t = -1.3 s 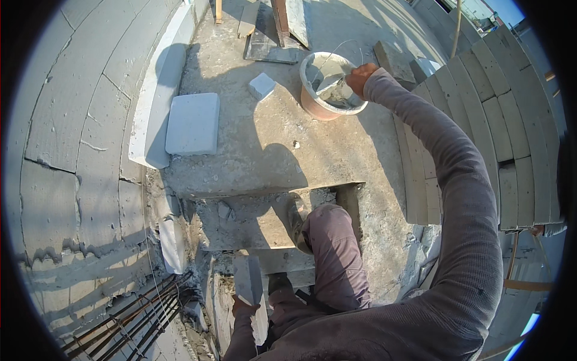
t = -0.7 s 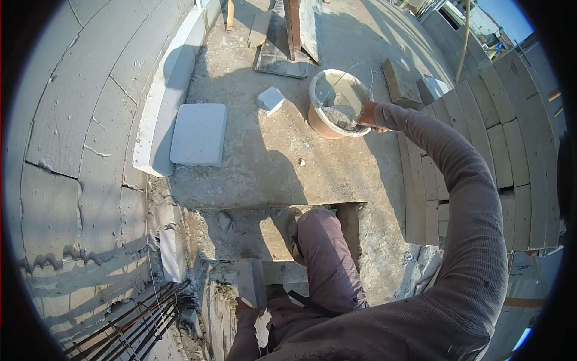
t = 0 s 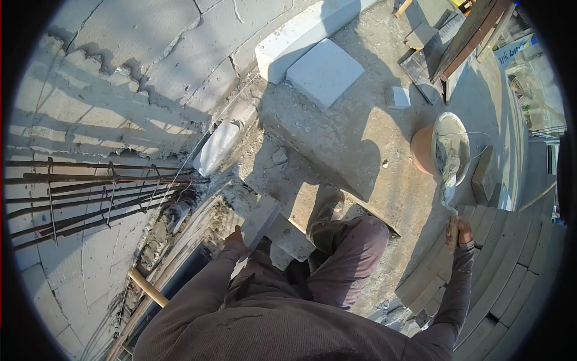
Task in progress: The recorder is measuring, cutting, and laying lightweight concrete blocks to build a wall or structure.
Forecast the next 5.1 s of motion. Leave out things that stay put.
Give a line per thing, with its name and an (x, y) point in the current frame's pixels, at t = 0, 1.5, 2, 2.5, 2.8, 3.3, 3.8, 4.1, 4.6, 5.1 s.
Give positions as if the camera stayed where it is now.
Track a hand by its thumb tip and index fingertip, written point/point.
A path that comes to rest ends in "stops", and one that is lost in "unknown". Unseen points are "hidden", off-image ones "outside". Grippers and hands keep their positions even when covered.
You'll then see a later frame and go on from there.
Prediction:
metal trowel with wooden handle: (449, 188) (254, 119) (257, 111) (270, 154) (240, 134) (221, 178) (255, 132) (254, 161) (460, 178) (447, 158)
long cut lightweight concrete block: (255, 226) (239, 255) (237, 255) (229, 258) (227, 256) (227, 258) (225, 261) (227, 256) (231, 243) (243, 232)
left hand: (250, 251)/(237, 231) (245, 279)/(223, 266) (240, 279)/(221, 266) (235, 278)/(214, 268) (234, 276)/(213, 264) (232, 279)/(210, 264) (231, 281)/(212, 270) (232, 277)/(211, 263) (230, 265)/(208, 244) (238, 259)/(220, 239)
right hand: (457, 216)/(448, 223) (281, 139)/(280, 127) (253, 138)/(259, 130) (269, 182)/(274, 175) (257, 150)/(257, 158) (235, 192)/(244, 199) (263, 154)/(273, 156) (259, 180)/(267, 186) (460, 215)/(465, 209) (451, 180)/(455, 177)

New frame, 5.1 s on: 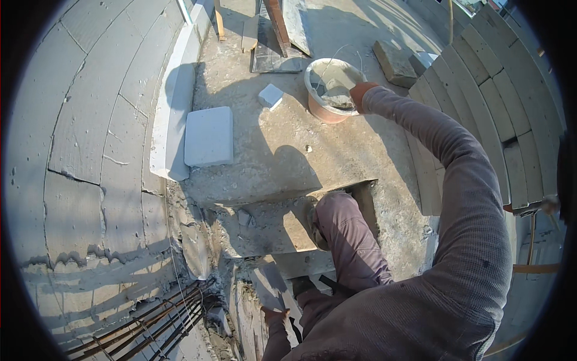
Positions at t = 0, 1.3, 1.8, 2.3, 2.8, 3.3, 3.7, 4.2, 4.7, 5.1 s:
metal trowel with wooden handle: (340, 96) (212, 220) (190, 223) (199, 206) (209, 220) (204, 195) (209, 222) (230, 227) (219, 238) (240, 247)
long cut lightweight concrete block: (273, 291) (281, 308) (280, 323) (281, 318) (282, 314) (281, 316) (278, 313) (280, 315) (288, 321) (286, 318)
left hand: (289, 311)/(263, 310) (299, 321)/(273, 322) (300, 333)/(280, 339) (300, 327)/(277, 335) (301, 325)/(277, 331) (301, 327)/(278, 334) (297, 323)/(273, 330) (300, 326)/(276, 332) (308, 329)/(290, 337) (306, 326)/(285, 334)
right hand: (359, 105)/(361, 99) (235, 220)/(240, 227) (196, 218)/(194, 230) (213, 203)/(228, 204) (228, 215)/(233, 209) (220, 197)/(228, 192) (226, 234)/(232, 230) (244, 253)/(246, 243) (229, 249)/(231, 244) (256, 268)/(253, 258)

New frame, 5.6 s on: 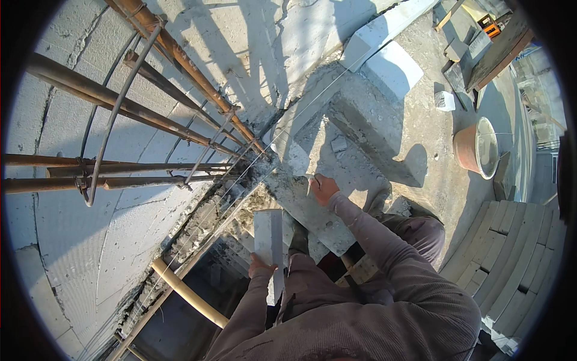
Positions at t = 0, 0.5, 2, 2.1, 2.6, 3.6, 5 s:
metal trowel with wooden handle: (296, 159) (344, 145) (493, 170) (494, 169) (379, 101) (403, 80) (382, 69)
long cut lightweight concrete block: (270, 244) (267, 253) (299, 221) (296, 224) (289, 228) (293, 234) (283, 239)
left hand: (277, 267)/(251, 254) (274, 273)/(248, 259) (299, 252)/(280, 233) (296, 256)/(274, 234) (297, 256)/(270, 239) (300, 259)/(273, 246) (293, 262)/(264, 250)
right hand: (311, 179)/(316, 180) (356, 162)/(362, 164) (505, 184)/(504, 190) (507, 190)/(503, 196) (403, 112)/(406, 106) (427, 88)/(434, 96) (404, 71)/(405, 78)

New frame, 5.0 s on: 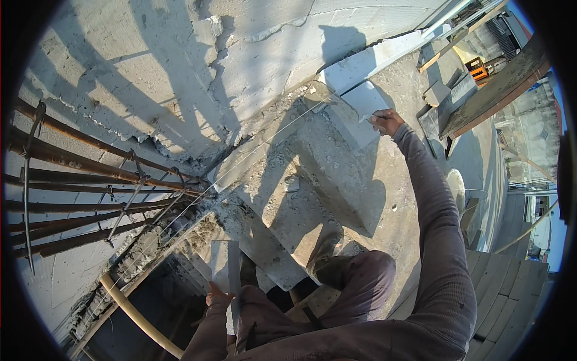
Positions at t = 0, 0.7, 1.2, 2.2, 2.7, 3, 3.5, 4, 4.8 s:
metal trowel with wooden handle: (347, 113) (338, 148) (334, 127) (465, 214) (449, 202) (445, 211) stops
long cut lightweight concrete block: (226, 273) (234, 268) (228, 272) (219, 262) (252, 246) (269, 231) (272, 205) (334, 144) (333, 193)
left hand: (235, 296)/(207, 281) (241, 295)/(215, 276) (236, 296)/(210, 280) (216, 293)/(195, 265) (235, 275)/(219, 242) (250, 258)/(232, 218) (260, 231)/(242, 190) (296, 206)/(262, 117) (307, 183)/(290, 149)
right hand: (372, 118)/(372, 124) (364, 172)/(370, 163) (335, 154)/(344, 153) (463, 250)/(466, 246) (444, 215)/(445, 209) (291, 254)/(302, 235) (299, 219)/(279, 206) (345, 175)/(336, 173) (384, 223)/(347, 190)

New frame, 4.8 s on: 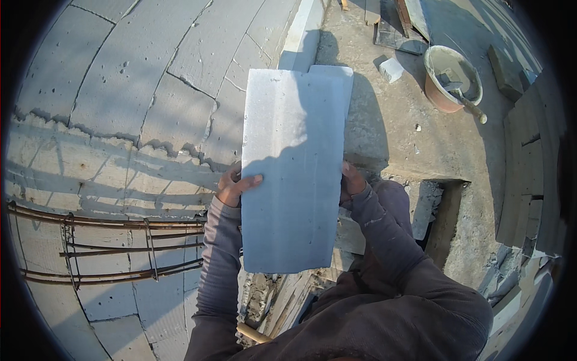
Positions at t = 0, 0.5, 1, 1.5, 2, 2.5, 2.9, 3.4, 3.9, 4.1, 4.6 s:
long cut lightweight concrete block: (293, 170) (331, 221) (345, 212) (292, 165) (244, 128) (239, 140) (244, 145) (249, 145) (250, 145) (250, 144) (254, 147)
left hand: (258, 179)/(257, 168) (306, 206)/(332, 202) (325, 283)/(323, 237) (283, 202)/(251, 160) (238, 162)/(204, 139) (233, 173)/(201, 150) (237, 171)/(209, 148) (240, 168)/(215, 147) (243, 169)/(215, 149) (242, 172)/(215, 151) (249, 176)/(220, 157)
right hand: (346, 159)/(318, 158) (366, 201)/(339, 186) (359, 227)/(330, 220) (325, 154)/(284, 136) (360, 181)/(362, 164) (351, 182)/(350, 168) (349, 179)/(350, 166) (349, 174)/(350, 162) (343, 182)/(344, 168) (340, 185)/(342, 171) (334, 190)/(336, 177)

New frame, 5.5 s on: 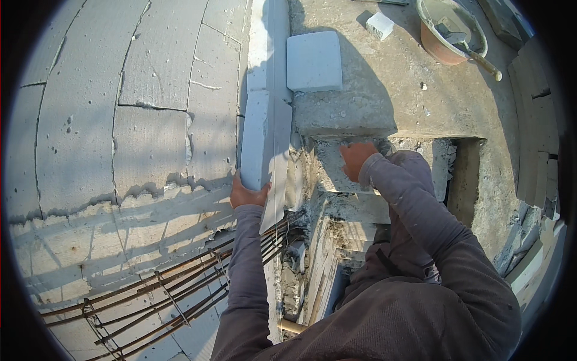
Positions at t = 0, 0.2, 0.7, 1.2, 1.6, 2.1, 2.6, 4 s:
left hand: (270, 185)/(240, 170) (275, 184)/(246, 170) (271, 183)/(242, 171) (275, 181)/(247, 169) (277, 179)/(247, 168) (275, 180)/(246, 167) (271, 185)/(243, 174) (279, 176)/(250, 164)
right hand: (347, 165)/(347, 153) (346, 164)/(348, 150) (342, 161)/(345, 146) (336, 163)/(338, 148) (320, 167)/(318, 149) (289, 140)/(300, 129) (267, 135)/(277, 116) (280, 129)/(285, 117)

